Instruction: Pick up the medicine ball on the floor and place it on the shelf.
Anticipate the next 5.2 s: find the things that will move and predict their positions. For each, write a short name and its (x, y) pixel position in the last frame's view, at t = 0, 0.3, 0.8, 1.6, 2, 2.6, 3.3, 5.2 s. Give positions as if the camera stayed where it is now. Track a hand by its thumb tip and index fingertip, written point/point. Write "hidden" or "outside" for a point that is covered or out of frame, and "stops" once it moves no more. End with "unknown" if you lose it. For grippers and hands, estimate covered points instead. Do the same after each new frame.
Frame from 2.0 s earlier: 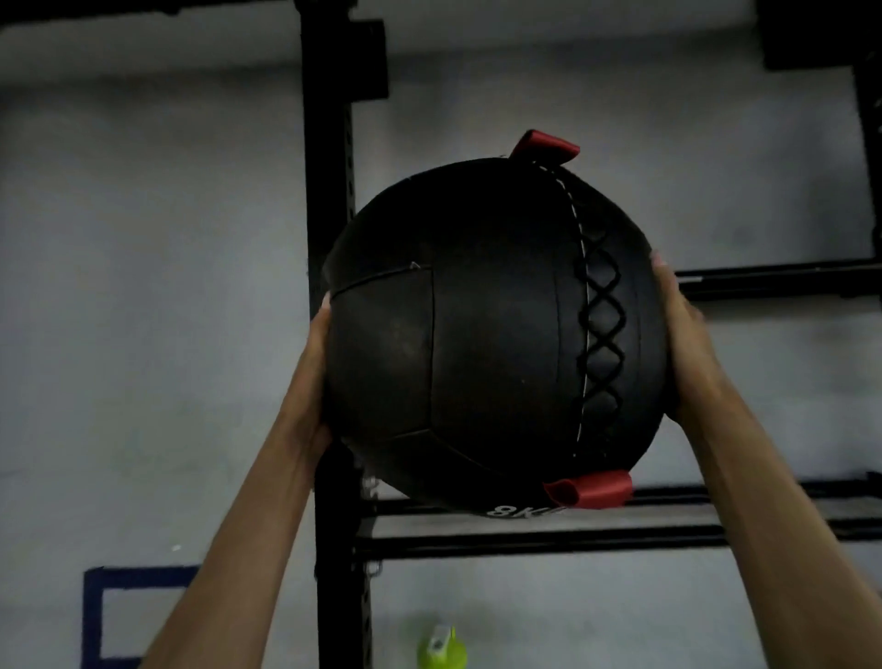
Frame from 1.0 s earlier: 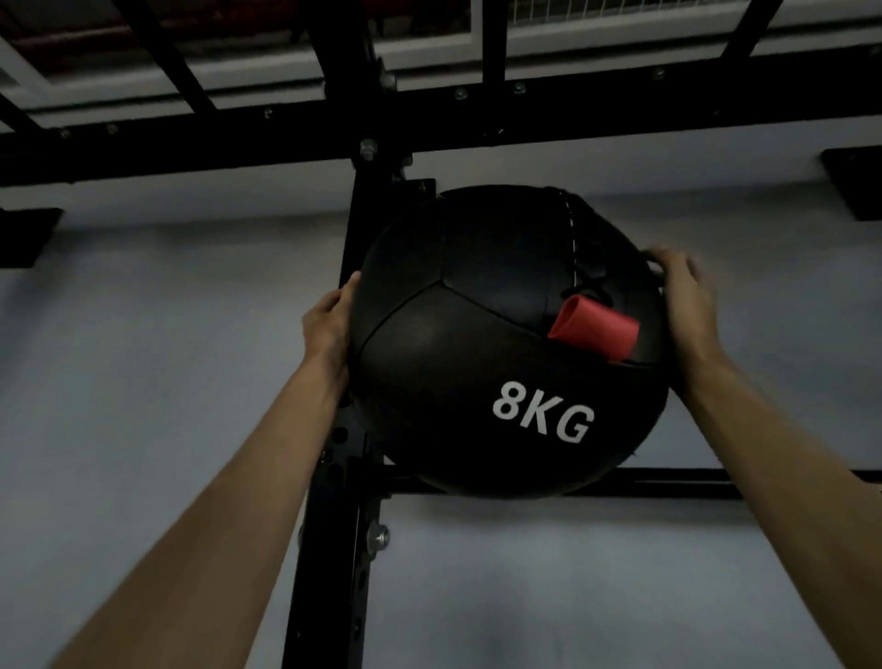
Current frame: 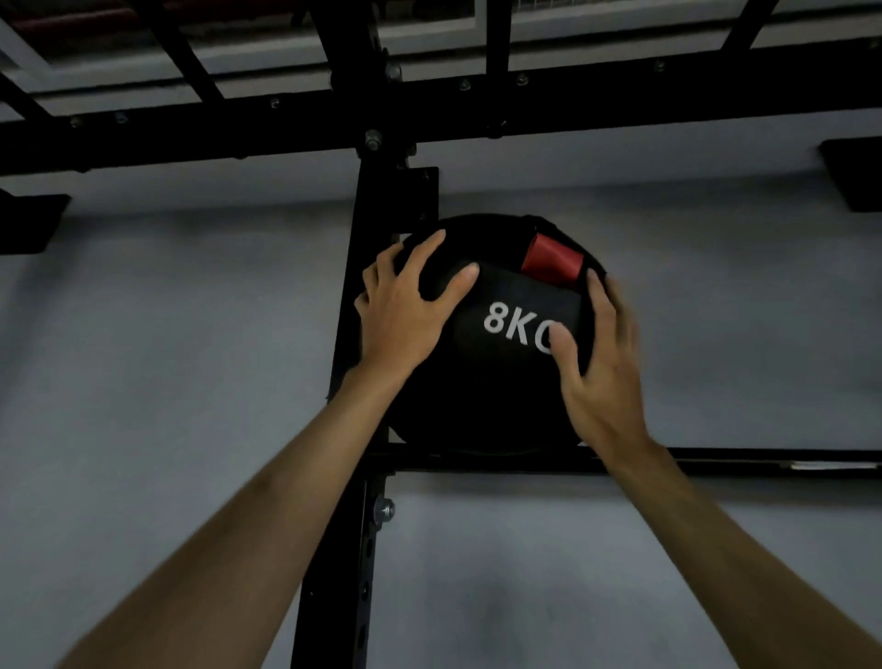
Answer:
large black 8KG wall ball with red tabs: (493, 332) (499, 352) (523, 477) stops
left hand: (472, 268)/(445, 237) (482, 312)/(466, 274) (508, 561)/(504, 534) unknown
right hand: (563, 318)/(591, 273) (573, 310)/(597, 283) (607, 555)/(602, 542) unknown

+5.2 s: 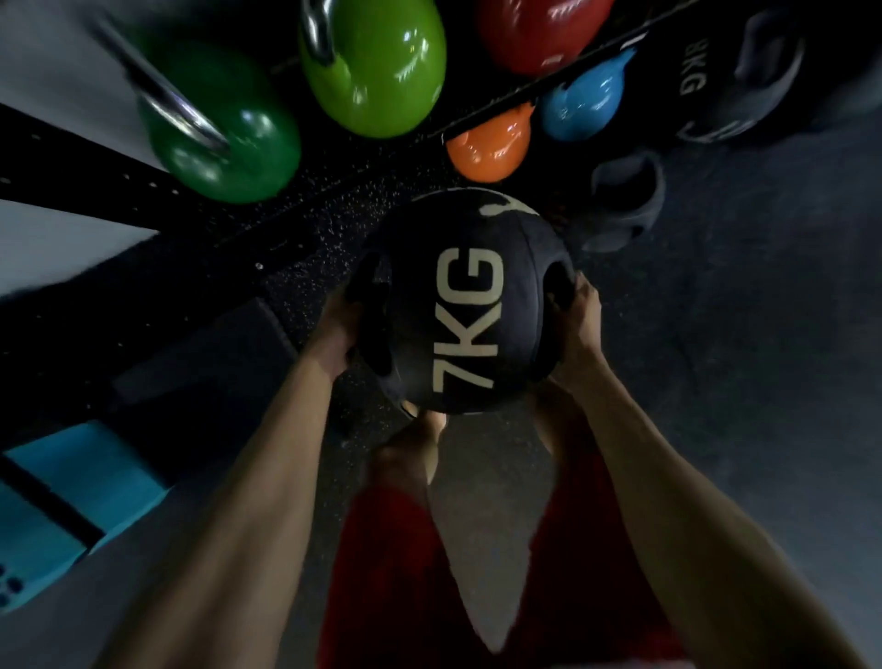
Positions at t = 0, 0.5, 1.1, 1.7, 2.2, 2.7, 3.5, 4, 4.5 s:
black 7KG medicine ball with handles: (462, 301) (465, 138) hidden hidden hidden hidden hidden hidden hidden

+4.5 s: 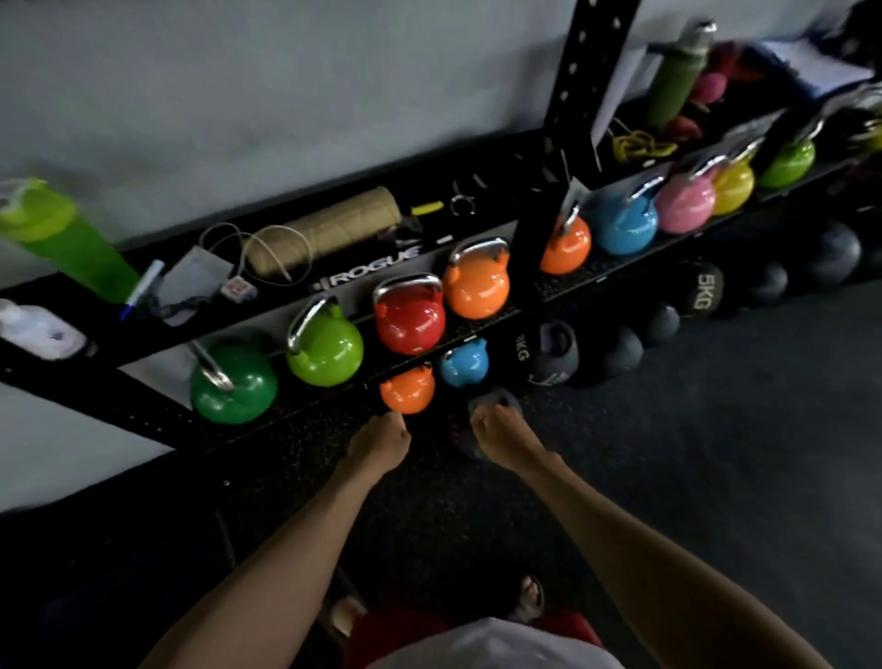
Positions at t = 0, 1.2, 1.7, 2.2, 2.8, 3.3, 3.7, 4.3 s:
black and red 6KG medicine ball with handles: (488, 421) (488, 421) (481, 414) (482, 448) (498, 453) (517, 448) (521, 439) (526, 422)
left hand: (400, 429)/(402, 433) (491, 447)/(489, 446) (461, 444)/(463, 450) (455, 440)/(448, 459) (477, 436)/(463, 451) (491, 481)/(485, 478) unknown
right hand: (476, 419)/(475, 424) (514, 429)/(510, 424) (483, 439)/(484, 424) (484, 437)/(485, 436) (506, 440)/(507, 440) (531, 421)/(536, 426) unknown

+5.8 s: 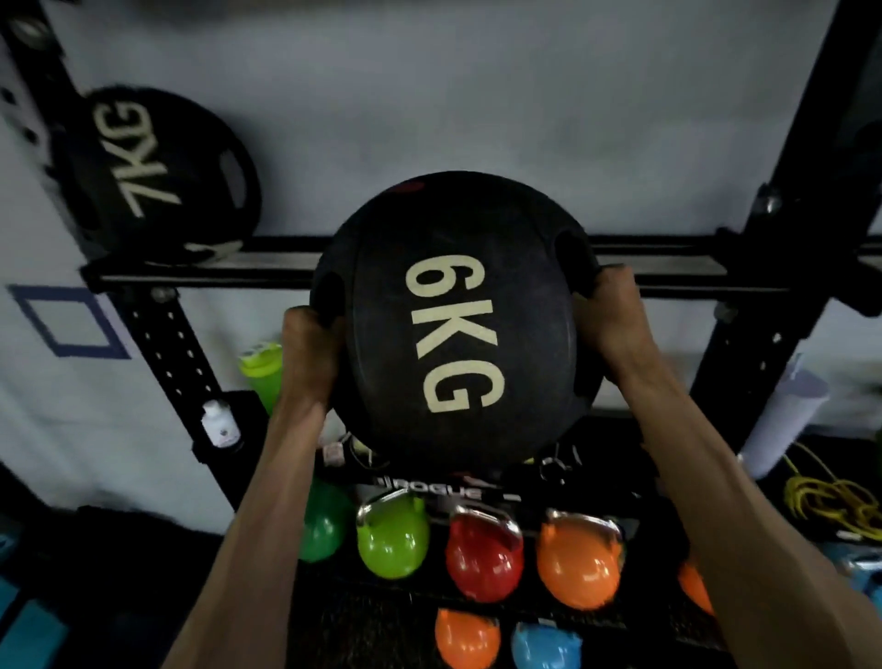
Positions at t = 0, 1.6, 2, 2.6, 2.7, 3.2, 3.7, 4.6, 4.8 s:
black and red 6KG medicine ball with handles: (458, 321) (296, 166) (320, 181) (306, 167) stops
left hand: (353, 313)/(345, 341) (217, 184)/(207, 182) (241, 165)/(232, 164) (269, 231)/(228, 214) (298, 285)/(274, 264) (522, 552)/(526, 556) outside outside outside

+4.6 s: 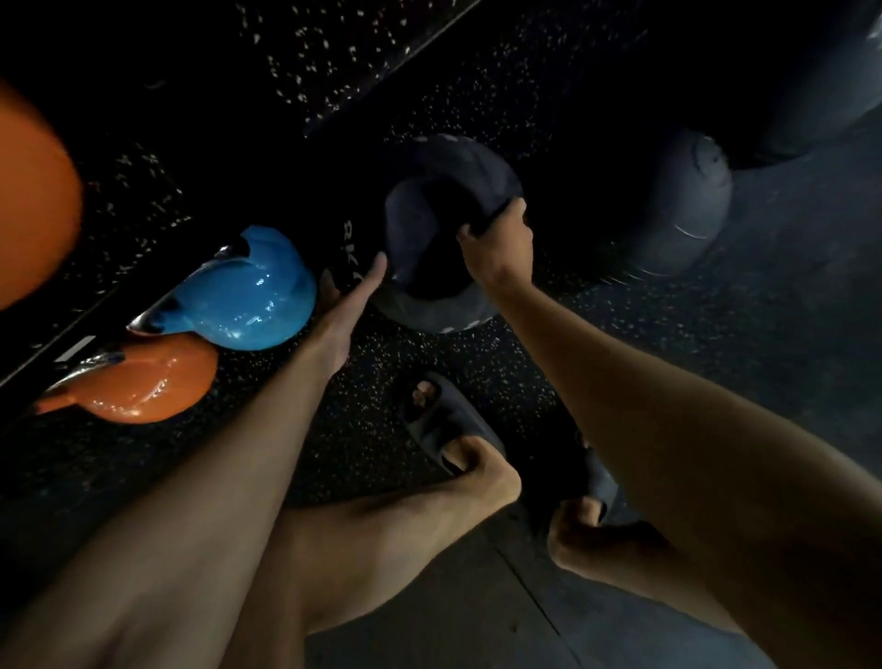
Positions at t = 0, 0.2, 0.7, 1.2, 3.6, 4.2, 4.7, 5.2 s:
black and grey 8KG medicine ball with handles: (430, 234) (436, 239) (489, 314) (523, 335) hidden hidden hidden hidden
left hand: (380, 244)/(340, 261) (361, 242)/(359, 264) (431, 335)/(403, 336) (418, 302)/(439, 291) unknown
right hand: (466, 227)/(499, 219) (477, 236)/(496, 235) (544, 315)/(548, 309) (593, 332)/(588, 321) unknown

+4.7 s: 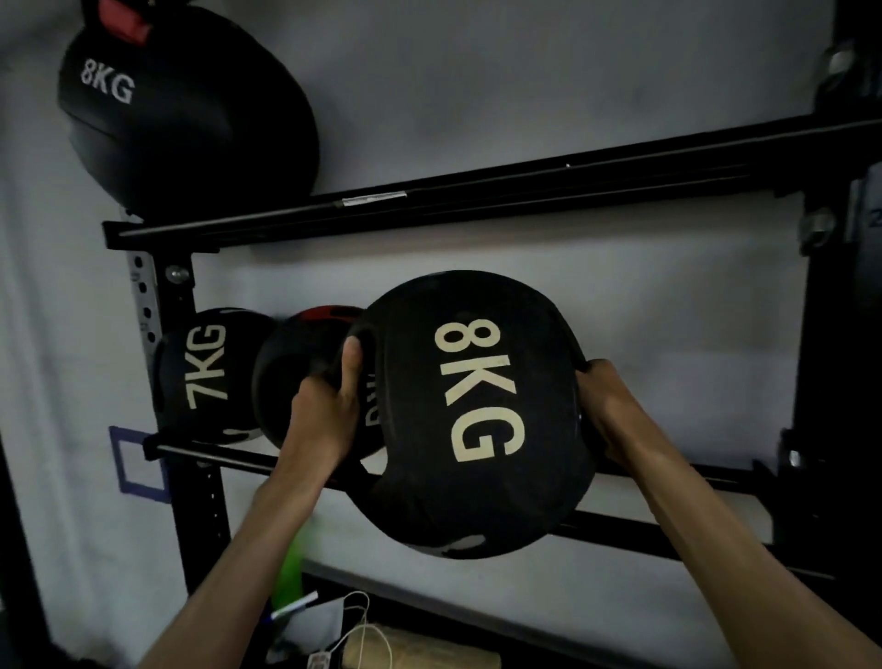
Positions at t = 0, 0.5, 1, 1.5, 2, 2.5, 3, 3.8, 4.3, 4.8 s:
black and grey 8KG medicine ball with handles: (466, 414) (459, 409) (480, 394) (480, 392) (498, 399) (494, 407) (494, 407) hidden hidden hidden
left hand: (355, 340)/(365, 411) (370, 345)/(365, 372) (423, 324)/(391, 356) (437, 320)/(393, 331) (442, 328)/(432, 329) (473, 471)/(454, 432) outside unknown
right hand: (558, 379)/(560, 396) (530, 375)/(535, 389) (547, 381)/(537, 396) (566, 343)/(549, 343) (583, 359)/(556, 371) (612, 498)/(602, 484) outside unknown

